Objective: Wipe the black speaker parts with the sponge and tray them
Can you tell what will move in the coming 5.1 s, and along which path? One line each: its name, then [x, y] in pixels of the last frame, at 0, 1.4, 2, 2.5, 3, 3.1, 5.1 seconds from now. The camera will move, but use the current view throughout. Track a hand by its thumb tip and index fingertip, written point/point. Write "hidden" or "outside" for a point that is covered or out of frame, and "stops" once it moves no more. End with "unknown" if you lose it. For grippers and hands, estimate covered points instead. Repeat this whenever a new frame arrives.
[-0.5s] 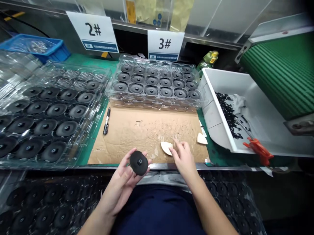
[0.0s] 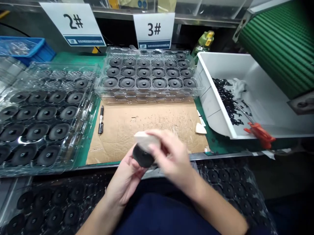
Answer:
black round speaker part: [143, 156] [138, 177] [134, 153] [134, 143] [129, 147] [127, 149] [150, 141]
white wedge sponge: [146, 139] [114, 162] [157, 140] [156, 138] [119, 144] [126, 136] [169, 123]
left hand: [136, 158]/[141, 145] [120, 173]/[138, 146] [116, 154]/[133, 138] [124, 143]/[132, 133] unknown
right hand: [154, 149]/[147, 138] [139, 161]/[120, 161] [158, 145]/[156, 136] [155, 142]/[149, 135] [132, 150]/[120, 136] [130, 144]/[119, 132] [174, 127]/[163, 122]

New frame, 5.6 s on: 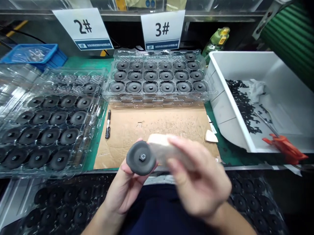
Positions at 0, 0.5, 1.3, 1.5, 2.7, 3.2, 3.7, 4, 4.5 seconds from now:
black round speaker part: [141, 158] [124, 172] [147, 171] [152, 187] [146, 158] [137, 160] [128, 162] [123, 163] [114, 156]
white wedge sponge: [164, 148] [134, 184] [181, 148] [146, 161] [147, 171] [140, 157] [148, 136] [155, 147] [158, 146]
left hand: [125, 161]/[139, 144] [117, 175]/[128, 152] [130, 172]/[151, 152] [140, 168]/[152, 150] [145, 160]/[147, 143] unknown
right hand: [165, 159]/[159, 139] [137, 190]/[119, 180] [183, 155]/[177, 145] [176, 172]/[157, 162] [157, 173]/[141, 162] [159, 169]/[141, 162] [153, 144]/[140, 134] [158, 147]/[153, 139] [154, 158]/[148, 144]

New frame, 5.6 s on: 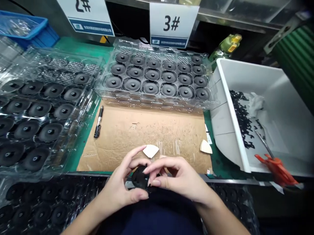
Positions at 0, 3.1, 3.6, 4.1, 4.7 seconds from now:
black round speaker part: hidden outside outside [269, 83] [113, 182]
right hand: [151, 186]/[145, 174] [240, 165]/[244, 154] outside [253, 96]/[280, 35] [136, 172]/[140, 148]

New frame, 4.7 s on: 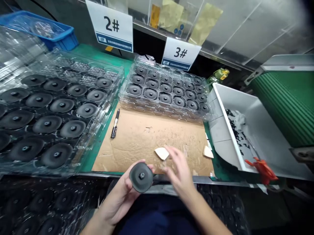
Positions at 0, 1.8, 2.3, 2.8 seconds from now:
white wedge sponge: [162, 153] [183, 150] [191, 159] [171, 183]
black round speaker part: [141, 177] [175, 182] [177, 172] [165, 173]
left hand: [129, 179]/[144, 162] [179, 183]/[175, 164] [183, 175]/[176, 158] [173, 178]/[166, 156]
right hand: [161, 168]/[163, 147] [196, 163]/[186, 156] [201, 168]/[196, 153] [192, 189]/[179, 180]

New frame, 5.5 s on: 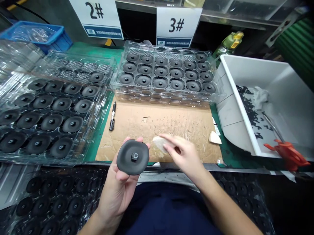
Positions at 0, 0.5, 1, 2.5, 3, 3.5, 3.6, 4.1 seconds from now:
white wedge sponge: [161, 144] [124, 154] [159, 142] [168, 141] [174, 150] [139, 169] [159, 171] [169, 143]
black round speaker part: [133, 157] [136, 159] [140, 161] [145, 160] [149, 157] [146, 159] [146, 159] [153, 166]
right hand: [163, 149]/[156, 139] [147, 173]/[129, 152] [173, 152]/[160, 140] [173, 148]/[161, 143] [173, 156]/[166, 142] [157, 180]/[140, 165] [168, 174]/[154, 167] [174, 147]/[169, 136]

